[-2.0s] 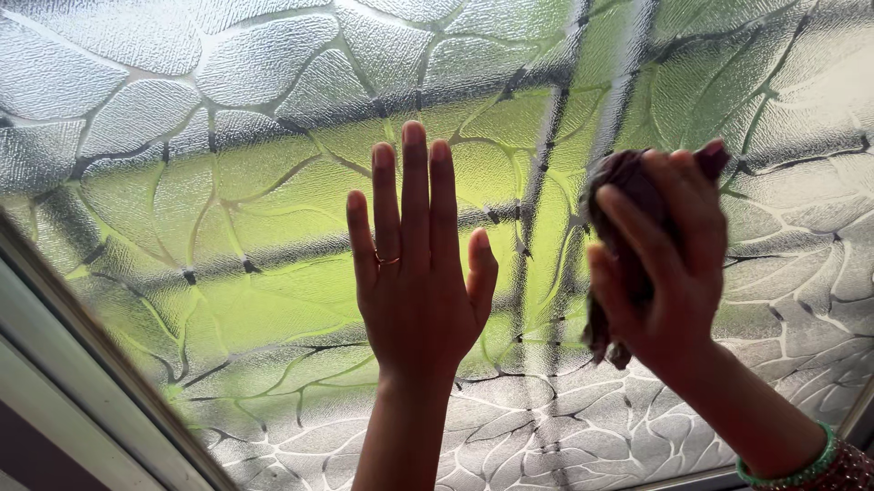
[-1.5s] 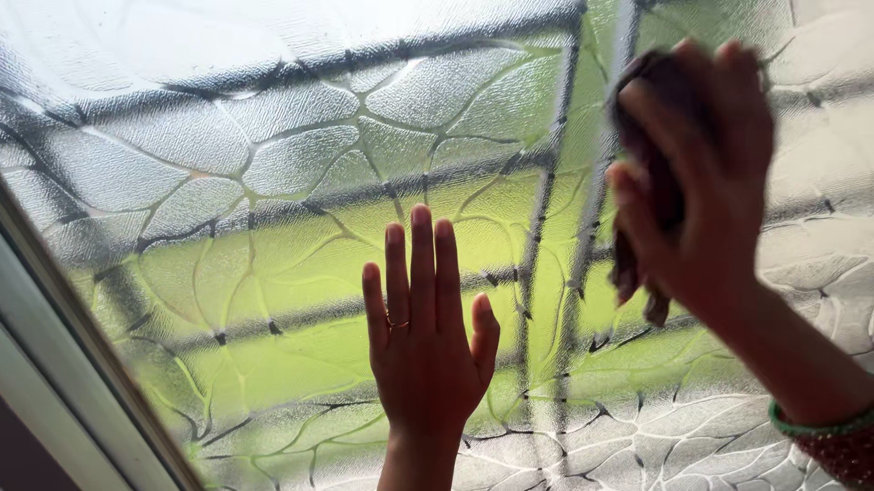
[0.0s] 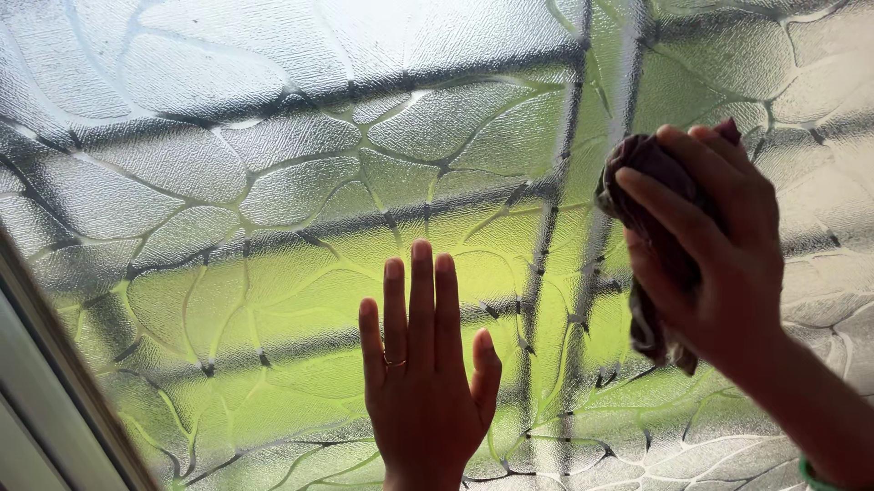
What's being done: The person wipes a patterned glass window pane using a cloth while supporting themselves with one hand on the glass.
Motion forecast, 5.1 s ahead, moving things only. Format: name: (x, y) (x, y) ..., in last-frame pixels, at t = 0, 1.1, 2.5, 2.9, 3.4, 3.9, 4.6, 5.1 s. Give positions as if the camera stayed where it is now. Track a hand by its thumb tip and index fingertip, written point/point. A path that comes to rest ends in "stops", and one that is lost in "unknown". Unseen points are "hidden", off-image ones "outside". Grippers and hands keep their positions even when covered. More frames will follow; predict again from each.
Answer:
dark maroon cloth: (661, 225) (696, 344) (561, 395) (590, 356) (583, 332) (644, 282) (485, 257) (465, 312)
left hand: (478, 332)/(439, 260) (472, 325)/(436, 253) (478, 348)/(440, 281) (483, 368)/(450, 303) (486, 379)/(455, 316) (492, 382)/(458, 318) (483, 379)/(455, 315) (376, 348)/(311, 286)
right hand: (625, 231)/(626, 179) (666, 347)/(687, 308) (546, 412)/(528, 382) (560, 364)/(562, 326) (553, 337)/(546, 302) (618, 280)/(625, 235) (468, 282)/(430, 242) (459, 357)/(392, 325)

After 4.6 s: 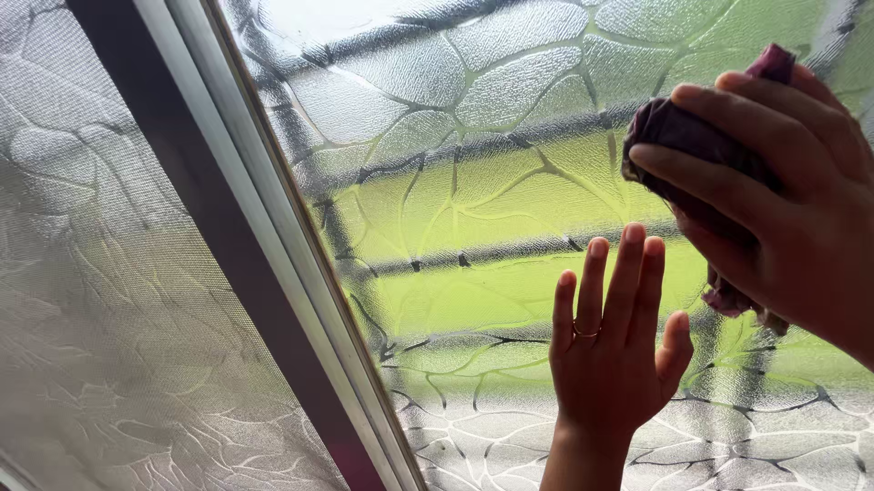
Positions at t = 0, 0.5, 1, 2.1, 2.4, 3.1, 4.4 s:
dark maroon cloth: (710, 170) (675, 232) (670, 134) (759, 239) (827, 182) (725, 307) (760, 381)
left hand: (675, 309)/(649, 239) (562, 266)/(504, 202) (564, 270)/(507, 207) (561, 276)/(507, 209) (561, 275)/(508, 212) (552, 279)/(500, 217) (548, 281)/(497, 219)
right hand: (676, 202)/(646, 153) (656, 281)/(594, 240) (637, 187)/(576, 141) (749, 289)/(676, 253) (783, 230)/(758, 159) (697, 343)/(686, 297) (717, 402)/(719, 360)

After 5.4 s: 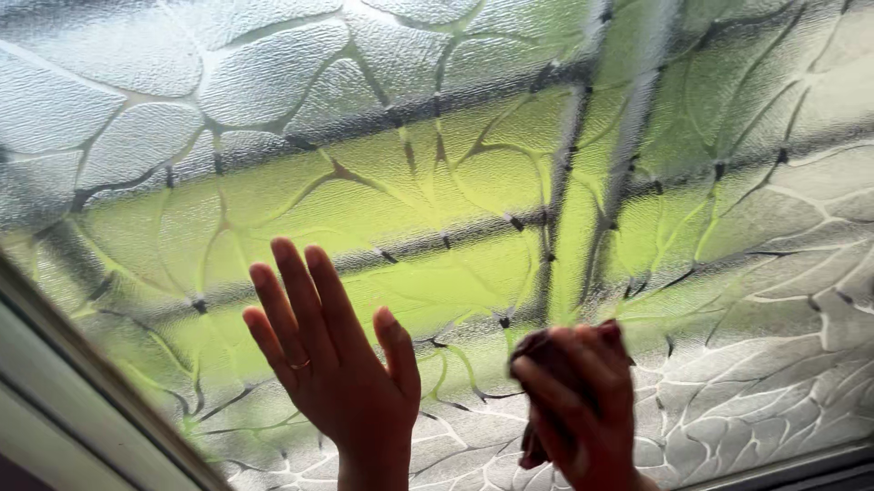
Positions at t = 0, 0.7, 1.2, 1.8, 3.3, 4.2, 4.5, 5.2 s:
dark maroon cloth: (560, 375) (634, 368) (627, 364) (654, 355) (627, 351) (755, 311) (658, 346) (782, 305)
left hand: (378, 312)/(310, 255) (569, 382)/(551, 336) (571, 379)/(554, 335) (571, 387)/(554, 342) stops
right hand: (531, 396)/(529, 364) (601, 381)/(611, 351) (598, 376)/(608, 347) (624, 372)/(634, 347) (592, 369)/(594, 332) (712, 303)/(752, 265) (631, 358)/(626, 325) (759, 293)/(805, 251)

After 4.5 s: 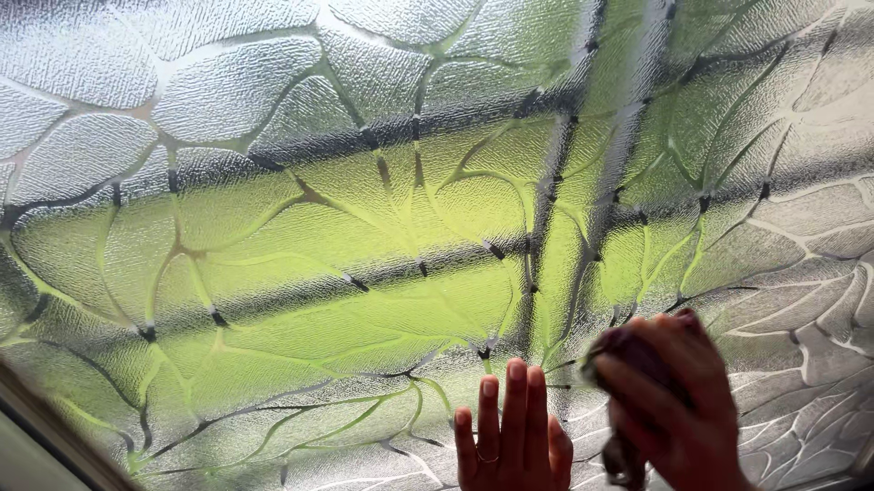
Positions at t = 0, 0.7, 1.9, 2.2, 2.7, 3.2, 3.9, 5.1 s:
dark maroon cloth: (642, 379) (766, 341) (671, 385) (672, 378) (673, 324) (688, 238) (613, 240) (613, 292)
left hand: (549, 418)/(532, 371) (551, 420)/(535, 374) (553, 422)/(534, 375) (554, 425)/(538, 378) (535, 395)/(522, 341) (478, 303)/(462, 227) (471, 311)/(450, 239) (470, 308)/(451, 238)
right hand: (614, 390)/(610, 357) (743, 328)/(788, 287) (632, 387)/(666, 348) (645, 375)/(657, 341) (647, 313)/(647, 277) (649, 227)/(664, 179) (573, 239)/(567, 194) (569, 298)/(559, 255)

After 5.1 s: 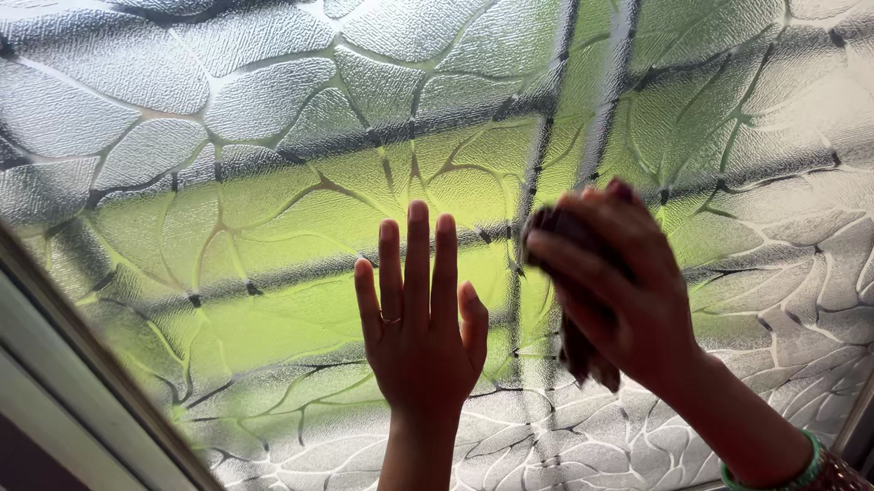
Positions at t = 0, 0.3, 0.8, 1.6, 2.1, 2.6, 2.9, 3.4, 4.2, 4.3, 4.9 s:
dark maroon cloth: (580, 266) (544, 225) (587, 218) (505, 122) (477, 83) (487, 97) (490, 96) (497, 98) (448, 129) (478, 114) (416, 159)
left hand: (460, 282)/(444, 219) (575, 316)/(517, 220) (610, 256)/(644, 205) (534, 161)/(538, 94) (507, 112)/(502, 39) (506, 123)/(518, 51) (504, 124)/(514, 53) (517, 128)/(522, 56) (479, 141)/(476, 67) (506, 156)/(510, 84) (421, 183)/(425, 124)
right hand: (545, 272)/(534, 233) (593, 250)/(545, 152) (635, 151)/(635, 63) (628, 156)/(629, 69) (619, 161)/(617, 73) (607, 96)/outside (594, 136)/(613, 18) (590, 138)/(601, 8) (596, 130)/(606, 7) stops

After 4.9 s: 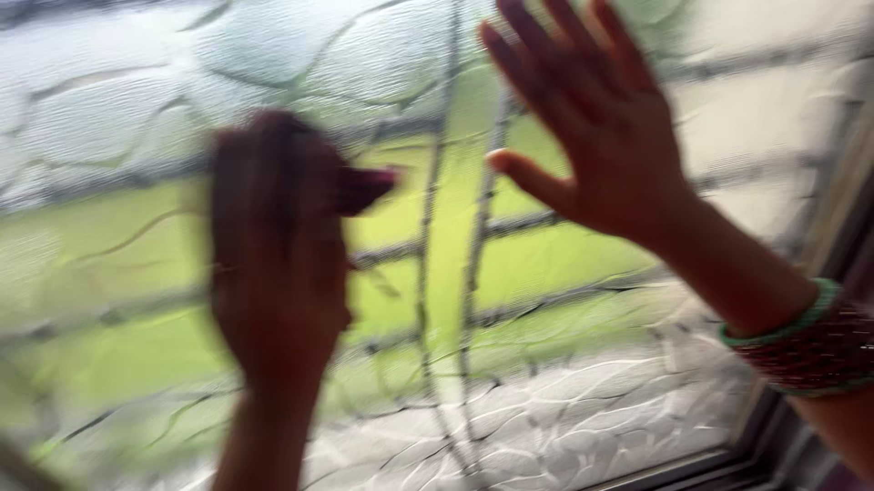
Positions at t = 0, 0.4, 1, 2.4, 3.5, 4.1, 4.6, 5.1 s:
dark maroon cloth: (298, 180) (271, 247) (124, 278) (153, 322) (185, 345) (193, 351) (293, 371) (326, 360)
left hand: (308, 204)/(302, 145) (291, 260)/(259, 208) (165, 289)/(94, 246) (180, 332)/(140, 286) (194, 349)/(161, 307) (213, 358)/(182, 315) (301, 378)/(294, 341) (329, 370)/(329, 336)
right hand: (489, 155)/(492, 34) (483, 155)/(489, 30) (490, 151)/(496, 31) (221, 268)/(109, 164) (218, 260)/(110, 157) (213, 259)/(105, 158) stops

